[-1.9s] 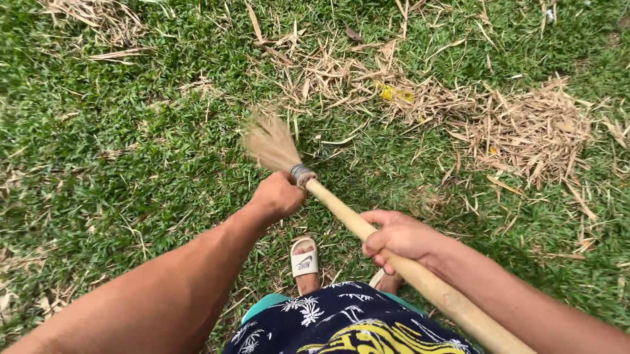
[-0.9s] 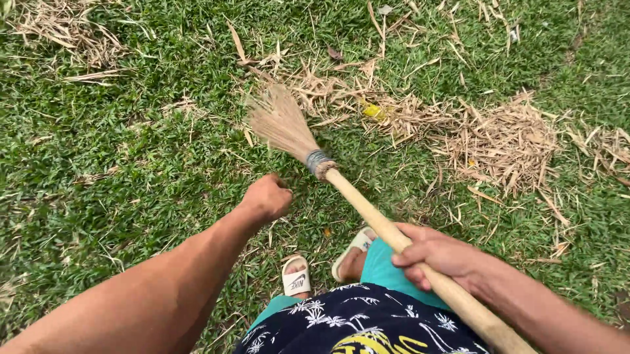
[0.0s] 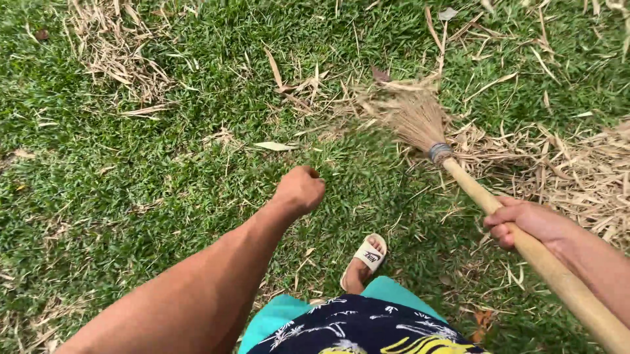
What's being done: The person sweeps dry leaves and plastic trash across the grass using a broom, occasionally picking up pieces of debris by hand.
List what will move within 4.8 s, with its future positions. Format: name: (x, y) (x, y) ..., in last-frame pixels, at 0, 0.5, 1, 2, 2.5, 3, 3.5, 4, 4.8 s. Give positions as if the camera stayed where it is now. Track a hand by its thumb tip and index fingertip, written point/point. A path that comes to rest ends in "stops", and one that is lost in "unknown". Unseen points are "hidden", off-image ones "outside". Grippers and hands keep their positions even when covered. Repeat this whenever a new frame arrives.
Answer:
wooden-handled stick broom: (474, 191) (365, 174) (341, 148) (309, 109) (355, 114) (293, 156) (209, 129) (304, 118) (395, 113)
left hand: (319, 183)/(318, 181) (306, 163)/(300, 156) (214, 137)/(217, 134) (190, 94)/(196, 95) (237, 103)/(243, 104) (209, 112)/(213, 113) (198, 111)/(201, 110) (175, 103)/(180, 105) (217, 82)/(218, 87)
right hand: (487, 222)/(476, 206) (392, 220)/(379, 186) (344, 169)/(346, 155) (310, 121)/(314, 120) (346, 137)/(365, 121) (288, 180)/(297, 173) (208, 165)/(221, 145) (303, 141)/(308, 136) (389, 128)/(391, 130)

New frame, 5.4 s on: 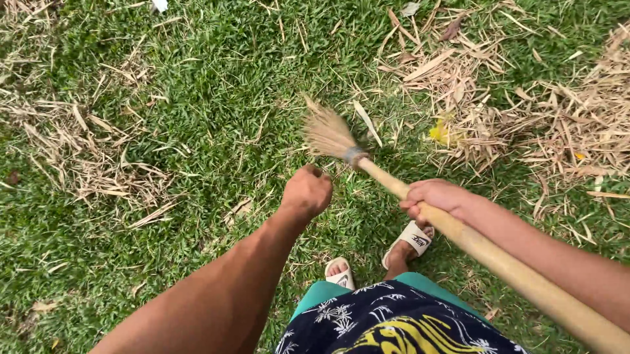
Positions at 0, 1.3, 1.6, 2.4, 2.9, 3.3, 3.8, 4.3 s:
wooden-handled stick broom: (396, 187) (513, 51) outside (455, 8) outside outside outside outside
pile of dry leaves: (591, 118) (591, 118) outside outside outside outside outside outside
left hand: (325, 175)/(317, 175) (395, 43)/(383, 51) outside outside/(365, 5) outside outside outside outside
right hand: (404, 202)/(401, 200) (524, 63)/(520, 67) (607, 6)/(612, 0) (471, 17)/(455, 20) outside outside/(622, 17) outside outside

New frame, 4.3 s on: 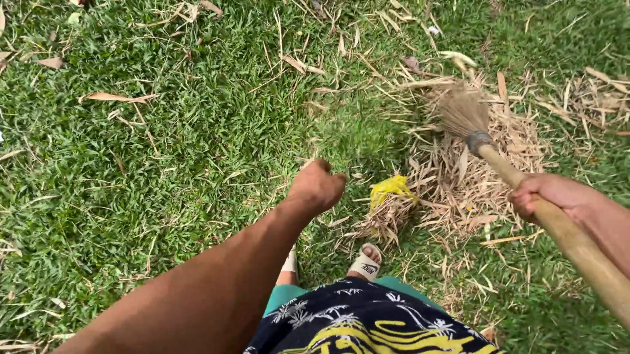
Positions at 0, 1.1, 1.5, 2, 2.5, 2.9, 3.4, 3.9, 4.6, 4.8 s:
wooden-handled stick broom: (510, 175) (384, 67) outside (413, 44) (308, 10) (428, 49) outside outside outside outside
pile of dry leaves: (477, 162) (487, 144) stops
left hand: (342, 176)/(325, 168) (273, 31)/(267, 49) (295, 3)/(287, 13) outside/(276, 6) outside outside outside outside outside outside
right hand: (516, 193)/(509, 191) (391, 73)/(383, 76) (350, 2)/(347, 2) (408, 52)/(414, 52) (313, 20)/(319, 19) (420, 61)/(420, 64) outside outside outside outside

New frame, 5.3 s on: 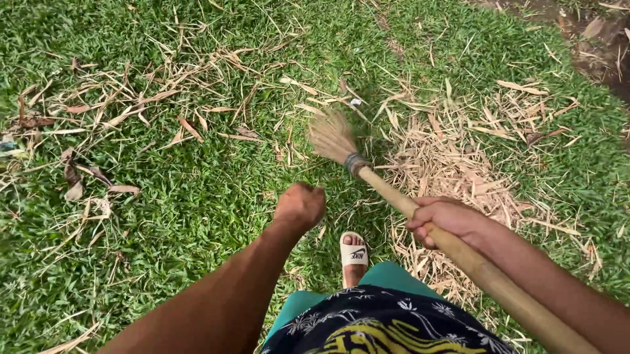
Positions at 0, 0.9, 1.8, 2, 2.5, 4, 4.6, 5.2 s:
wooden-handled stick broom: (396, 199) (361, 315) outside outside outside outside outside outside
yellow plastic wrapper: (397, 290) (397, 290) (397, 290) (397, 290) outside outside (515, 221) (515, 221)
pile of dry leaves: (448, 182) (448, 182) (448, 182) (448, 182) (448, 182) outside (467, 201) (467, 201)
left hand: (319, 188)/(309, 194) (282, 338)/(274, 322) outside outside outside outside outside outside
right hand: (410, 221)/(402, 210) (364, 330)/(370, 336) outside outside outside outside outside outside

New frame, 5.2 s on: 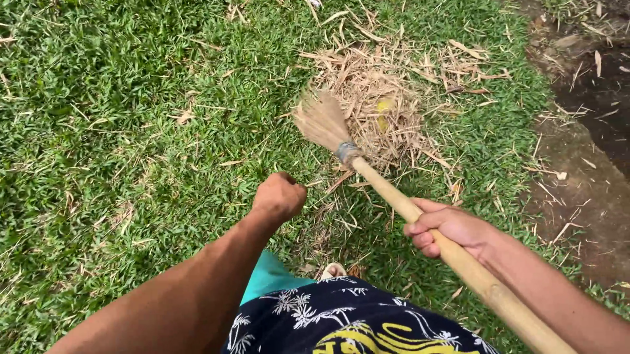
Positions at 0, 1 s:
wooden-handled stick broom: (392, 195) (398, 156)
left hand: (298, 188)/(291, 182) (333, 110)/(322, 121)
right hand: (414, 227)/(397, 203) (419, 178)/(410, 168)

